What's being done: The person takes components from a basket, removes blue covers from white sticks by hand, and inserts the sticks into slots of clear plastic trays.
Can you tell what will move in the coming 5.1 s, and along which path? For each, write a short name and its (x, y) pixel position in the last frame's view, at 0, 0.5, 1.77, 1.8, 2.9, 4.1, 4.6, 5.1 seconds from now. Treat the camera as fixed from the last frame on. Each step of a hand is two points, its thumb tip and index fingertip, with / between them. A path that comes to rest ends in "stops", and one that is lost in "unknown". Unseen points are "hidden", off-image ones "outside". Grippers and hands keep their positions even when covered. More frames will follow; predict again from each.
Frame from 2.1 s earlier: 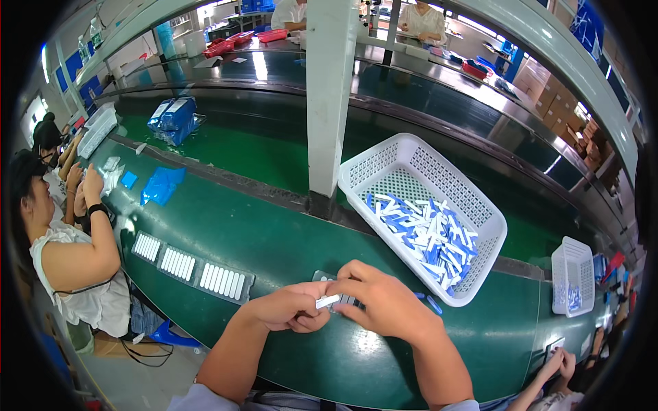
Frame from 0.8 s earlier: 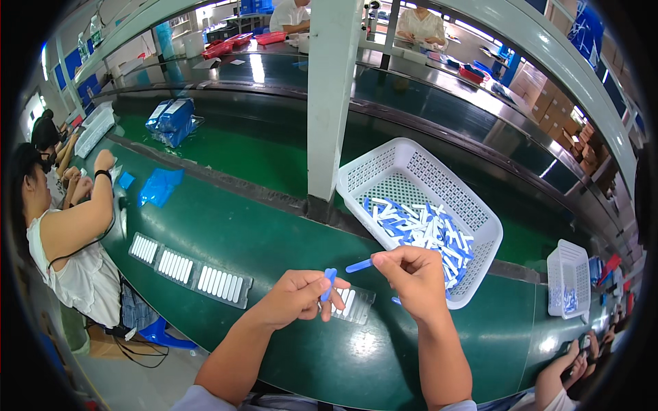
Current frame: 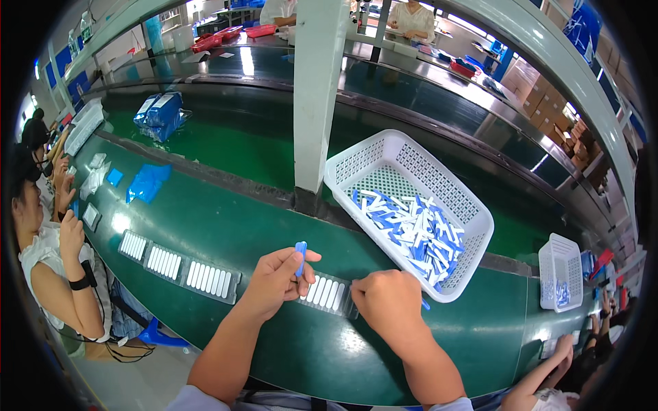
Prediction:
clear plastic slotted tray: (327, 294) (327, 294) (327, 294) (327, 294) (335, 296) (287, 301) (259, 297) (257, 295)
small bunch of blue and white sticks: (299, 259) (301, 259) (322, 285) (322, 285) (303, 266) (335, 396) (202, 352) (299, 357)
blue and white stick: (355, 279) (354, 290) (351, 300) (351, 300) hidden hidden hidden hidden
left hand: (300, 254)/(318, 258) (302, 254)/(320, 258) (326, 287)/(339, 289) (324, 286)/(337, 288) (303, 262)/(320, 259) (330, 406)/(325, 404) (203, 354)/(214, 358) (293, 360)/(309, 357)
right hand: (363, 287)/(369, 296) (375, 330)/(357, 304) (358, 262)/(357, 260) (359, 261)/(357, 260) (352, 294)/(350, 280) (318, 322)/(322, 282) (283, 318)/(289, 280) (317, 360)/(319, 345)

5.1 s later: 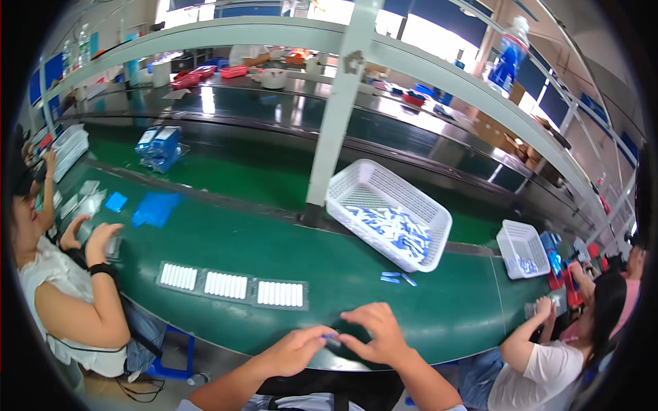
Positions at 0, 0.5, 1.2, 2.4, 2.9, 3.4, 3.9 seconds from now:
small bunch of blue and white sticks: (329, 338) (361, 312) hidden hidden hidden hidden hidden
left hand: (325, 341)/(337, 337) (360, 319)/(363, 326) (407, 254)/(417, 249) (395, 247)/(402, 234) (398, 249)/(415, 242) (398, 253)/(408, 251) (403, 245)/(409, 238)
right hand: (347, 334)/(348, 318) (374, 312)/(374, 306) (445, 268)/(451, 263) (446, 263)/(450, 261) (444, 262)/(449, 260) stops

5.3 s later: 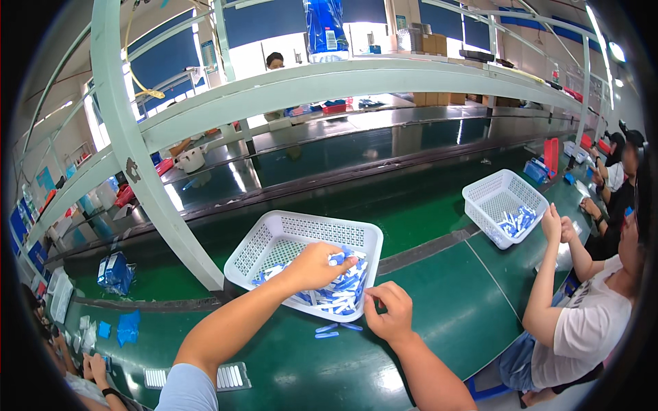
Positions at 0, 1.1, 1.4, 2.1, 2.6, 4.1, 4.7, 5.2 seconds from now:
handful of blue and white sticks: (340, 258) (327, 311) (330, 317) (324, 340) (297, 374) (303, 384) (303, 404) outside
left hand: (358, 261)/(346, 265) (330, 260)/(335, 281) (316, 263)/(326, 283) (352, 332)/(341, 346) (333, 358)/(322, 366) (307, 356)/(316, 360) (315, 391)/(309, 394) outside/(250, 409)
right hand: (369, 297)/(370, 293) (331, 341)/(340, 320) (338, 346)/(343, 312) (350, 354)/(348, 299) (316, 370)/(300, 343) (304, 393)/(282, 365) outside/(280, 391) outside/(196, 388)

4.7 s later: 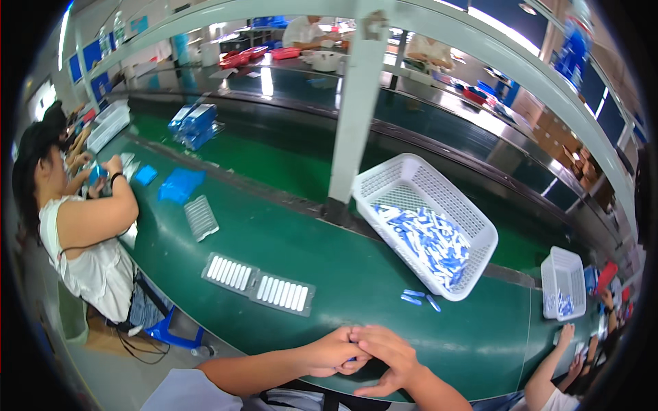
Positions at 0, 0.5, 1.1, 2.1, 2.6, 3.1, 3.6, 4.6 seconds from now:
clear plastic slotted tray: (200, 218) (200, 218) (221, 211) (375, 331) stops
handful of blue and white sticks: (352, 358) (270, 336) hidden (314, 380) (317, 381) (319, 360) (322, 362) (309, 350)
left hand: (372, 350)/(366, 351) (286, 341)/(289, 339) outside (331, 375)/(337, 378) (336, 384)/(333, 389) (334, 374)/(339, 368) (332, 374)/(344, 368) (318, 359)/(327, 351)
right hand: (350, 388)/(359, 341) (259, 347)/(254, 300) (232, 229)/(237, 195) (296, 400)/(328, 359) (307, 397)/(326, 364) (315, 402)/(354, 355) (344, 385)/(362, 359) (365, 326)/(365, 311)

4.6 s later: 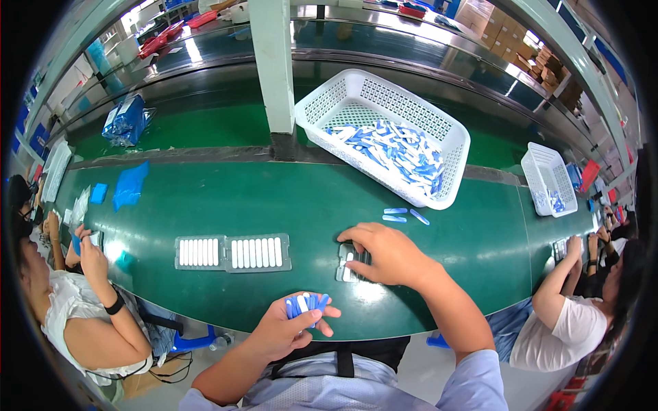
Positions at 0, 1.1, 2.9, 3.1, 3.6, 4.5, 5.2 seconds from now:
handful of blue and white sticks: (306, 306) (309, 311) (324, 308) (320, 304) (314, 298) (303, 285) (306, 287)
blue and white stick: hidden hidden hidden (347, 307) (345, 304) (353, 263) (355, 240)
left hand: (318, 312)/(326, 301) (320, 313)/(334, 296) (339, 315)/(341, 314) (335, 310)/(341, 307) (328, 299)/(332, 299) (318, 282)/(319, 281) (320, 284)/(324, 285)
right hand: (356, 261)/(350, 245) (369, 262)/(368, 255) (352, 310)/(357, 310) (359, 302)/(355, 305) (358, 309)/(344, 303) (360, 259)/(363, 258) (368, 236)/(372, 238)

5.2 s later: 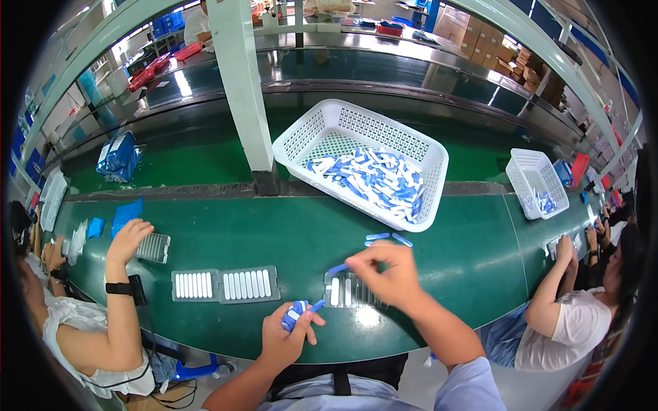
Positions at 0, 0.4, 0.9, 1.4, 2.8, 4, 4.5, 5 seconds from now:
handful of blue and white sticks: (296, 314) (298, 314) (298, 314) (300, 314) (297, 313) (310, 326) (302, 321) (312, 327)
blue and white stick: (337, 268) (353, 286) hidden hidden hidden hidden hidden hidden
left hand: (309, 311)/(313, 311) (310, 313)/(315, 310) (310, 312)/(315, 311) (312, 312)/(316, 311) (310, 314)/(316, 308) (325, 328)/(333, 325) (315, 323)/(325, 321) (324, 329)/(336, 325)
right hand: (350, 264)/(354, 265) (355, 318)/(360, 300) (351, 321)/(345, 290) (362, 320)/(350, 292) (356, 286)/(353, 262) (324, 316)/(325, 313) (376, 306)/(381, 299) (374, 315)/(377, 302)

